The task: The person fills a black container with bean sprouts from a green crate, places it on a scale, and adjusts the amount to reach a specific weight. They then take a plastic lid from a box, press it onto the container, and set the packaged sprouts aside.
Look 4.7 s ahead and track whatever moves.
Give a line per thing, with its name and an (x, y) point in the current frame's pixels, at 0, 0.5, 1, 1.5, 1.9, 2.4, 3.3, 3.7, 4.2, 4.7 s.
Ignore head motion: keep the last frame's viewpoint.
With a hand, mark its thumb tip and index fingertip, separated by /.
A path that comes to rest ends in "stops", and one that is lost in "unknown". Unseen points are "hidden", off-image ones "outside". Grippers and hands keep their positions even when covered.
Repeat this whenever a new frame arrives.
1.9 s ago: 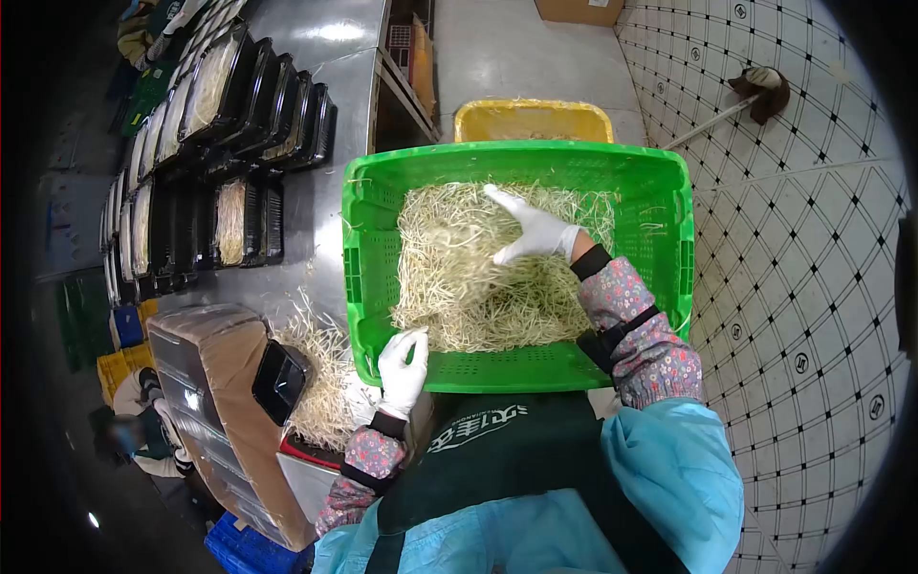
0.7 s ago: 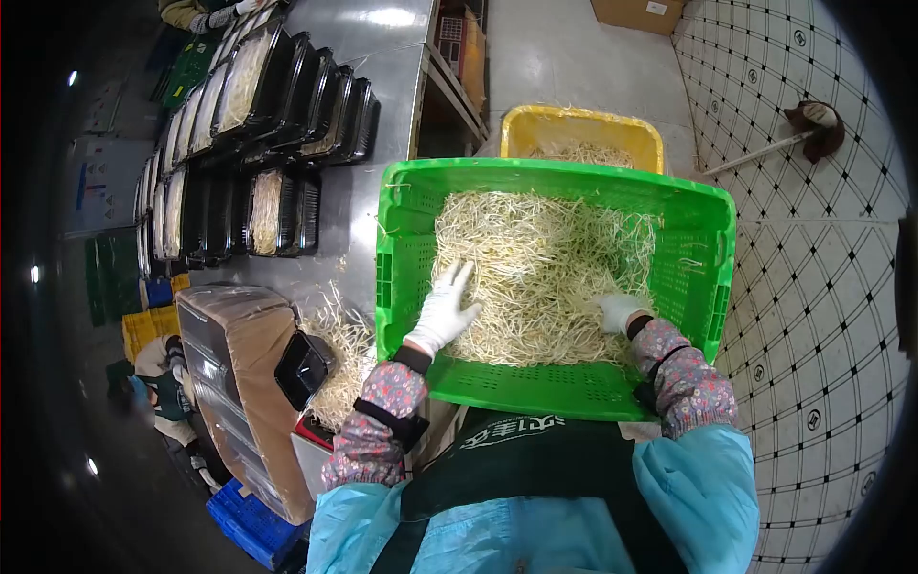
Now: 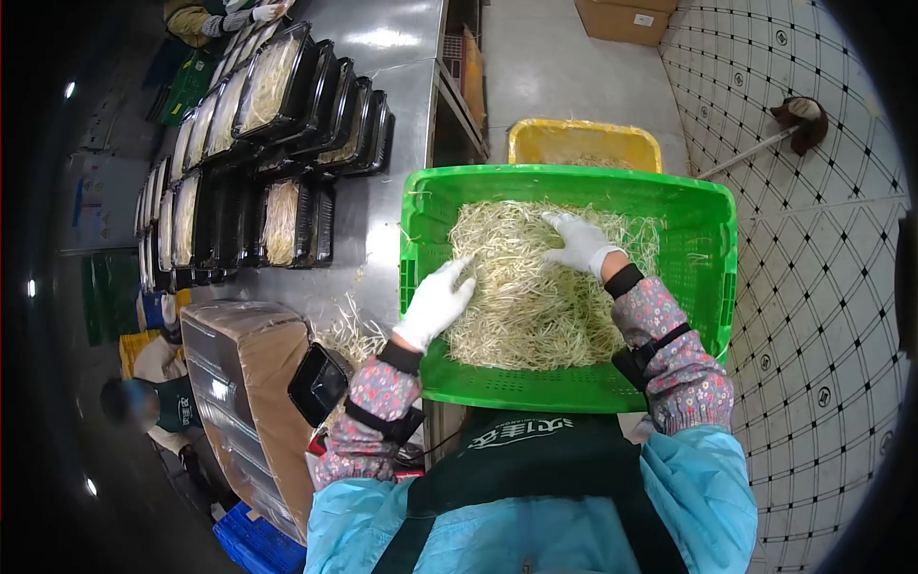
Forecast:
bunch of bean sprouts: hidden hidden (523, 327) (523, 327) (529, 287) (521, 287) (508, 290) (486, 302) (486, 306) (499, 309)
left hand: (472, 283)/(467, 255) (489, 267)/(484, 244) (506, 362)/(506, 300) (498, 356)/(502, 285) (489, 314)/(485, 300) (507, 314)/(521, 246) (491, 321)/(503, 295) (415, 353)/(412, 332) (291, 422)/(276, 414) (304, 418)/(308, 418)
right hand: (542, 259)/(542, 210) (533, 260)/(531, 234) (544, 368)/(530, 304) (552, 353)/(529, 288) (547, 289)/(544, 256) (540, 313)/(516, 244) (531, 294)/(523, 260) (491, 331)/(498, 270) (504, 334)/(487, 267) (508, 324)/(496, 274)

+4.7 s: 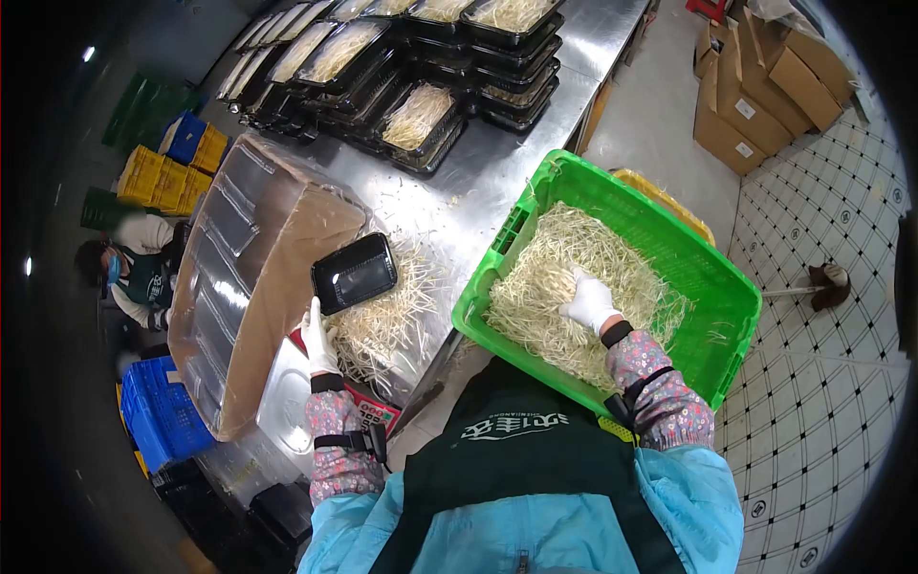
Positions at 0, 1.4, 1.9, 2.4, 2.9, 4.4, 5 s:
black plastic container: (354, 273) (287, 402) stops
bunch of bean sprouts: (562, 294) (289, 393) stops
small pinch of bean sprouts: hidden hidden hidden hidden hidden (354, 281) (245, 392)
left hand: (315, 300)/(311, 306) (272, 424)/(242, 419) (273, 424)/(254, 409) (290, 411)/(268, 393) (290, 415)/(264, 398) (257, 431)/(247, 420) (258, 441)/(235, 433)
right hand: (563, 310)/(572, 266) (298, 426)/(272, 404) (283, 405)/(249, 376) (312, 389)/(258, 369) (269, 365)/(270, 357) (361, 307)/(359, 294) (252, 389)/(249, 380)

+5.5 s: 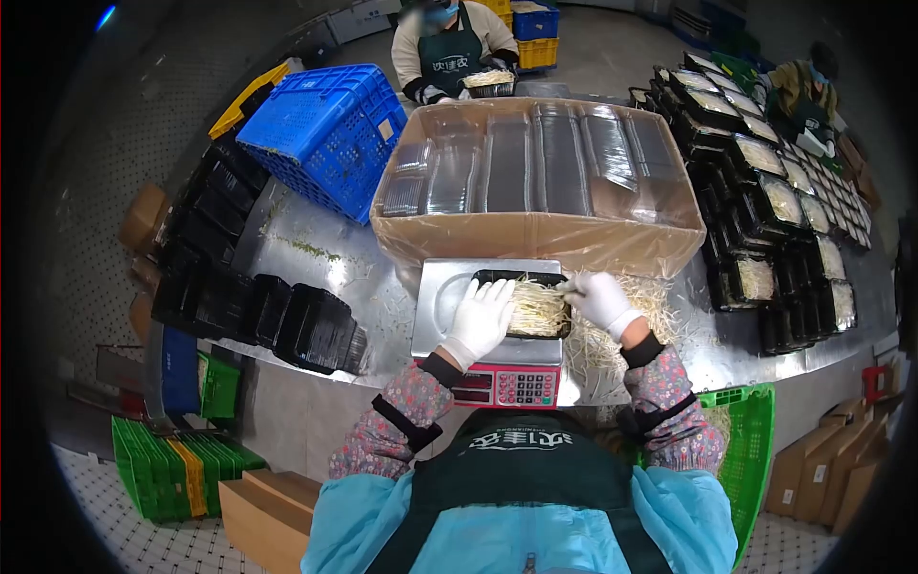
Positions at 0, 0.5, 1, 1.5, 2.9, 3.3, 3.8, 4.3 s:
clear plastic lid: hidden hidden hidden hidden (550, 298) (524, 297) (511, 295) (513, 296)
left hand: (509, 309)/(508, 283) (483, 285)/(479, 252) (526, 315)/(525, 290) (530, 307)/(521, 273) (482, 298)/(492, 272) (489, 293)/(488, 270) (467, 283)/(469, 276) (475, 325)/(472, 319)
right hand: (567, 296)/(565, 291) (624, 289)/(637, 259) (508, 314)/(530, 275) (584, 217)/(588, 196) (610, 324)/(593, 296) (566, 284)/(566, 268) (539, 262)/(544, 263) (552, 302)/(565, 300)

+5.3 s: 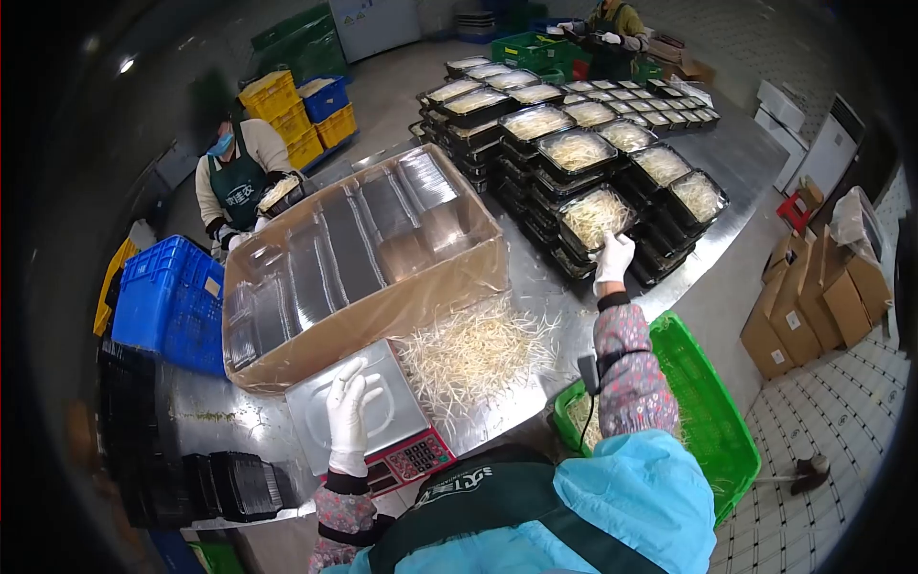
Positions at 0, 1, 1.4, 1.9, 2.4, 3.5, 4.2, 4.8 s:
black plastic container: hidden (215, 486) (208, 399) (471, 330) stops
bunch of bean sprouts: hidden hidden hidden hidden hidden hidden (622, 491) (703, 453)
left hand: (357, 379)/(356, 361) (226, 488)/(226, 499) (218, 416)/(219, 418) (460, 362)/(468, 354) (578, 406)/(588, 392) (604, 425)/(601, 423) (605, 426)/(600, 426) (643, 381)/(644, 376)
right hand: (604, 234)/(607, 237) (370, 360)/(366, 328) (325, 444)/(309, 413) (451, 452)/(457, 417) (687, 480)/(706, 469) (617, 513)/(633, 491) (614, 509)/(624, 493) (695, 483)/(702, 455)

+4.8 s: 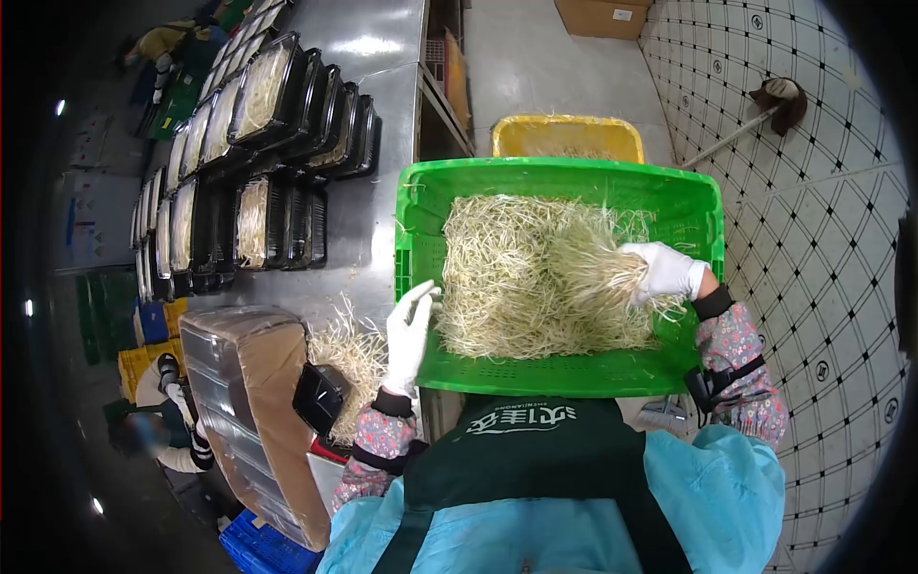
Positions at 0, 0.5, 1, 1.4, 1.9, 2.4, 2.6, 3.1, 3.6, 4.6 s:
bunch of bean sprouts: (600, 270) (536, 272) (536, 272) (550, 289) (545, 255) (517, 258) (518, 255) (519, 229) (464, 281) (465, 311)
left hand: (429, 299)/(432, 284) (495, 275)/(490, 243) (526, 244)/(510, 213) (517, 335)/(515, 264) (491, 305)/(486, 286) (506, 292)/(510, 228) (508, 291)/(495, 233) (495, 307)/(498, 272) (422, 331)/(422, 312) (311, 432)/(305, 432)
right hand: (631, 303)/(611, 254) (543, 283)/(544, 236) (574, 218)/(585, 209) (554, 334)/(562, 267) (575, 254)/(573, 235) (529, 305)/(513, 232) (537, 289)/(529, 238) (535, 236)/(539, 227) (474, 303)/(482, 252) (498, 328)/(481, 263)

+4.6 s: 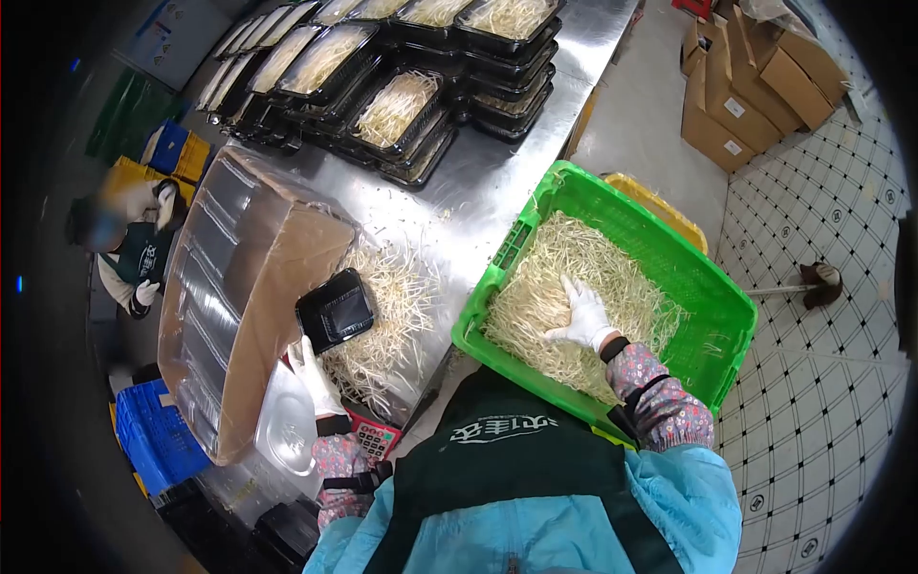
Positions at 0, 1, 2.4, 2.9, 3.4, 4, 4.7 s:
black plastic container: (336, 310) (377, 354) (267, 439) (261, 446) (261, 446) (261, 446) (273, 432)
bunch of bean sprouts: (548, 306) (541, 296) (267, 436) (260, 445) stops
left hand: (305, 341)/(292, 338) (390, 345)/(343, 321) (275, 431)/(257, 418) (245, 461)/(232, 447) (272, 435)/(240, 422) (288, 424)/(264, 410) (253, 421)/(254, 418)
right hand: (550, 337)/(566, 275) (565, 292)/(554, 252) (292, 399)/(289, 390) (290, 330)/(296, 328) (292, 421)/(237, 389) (270, 386)/(271, 378) (282, 423)/(278, 407)

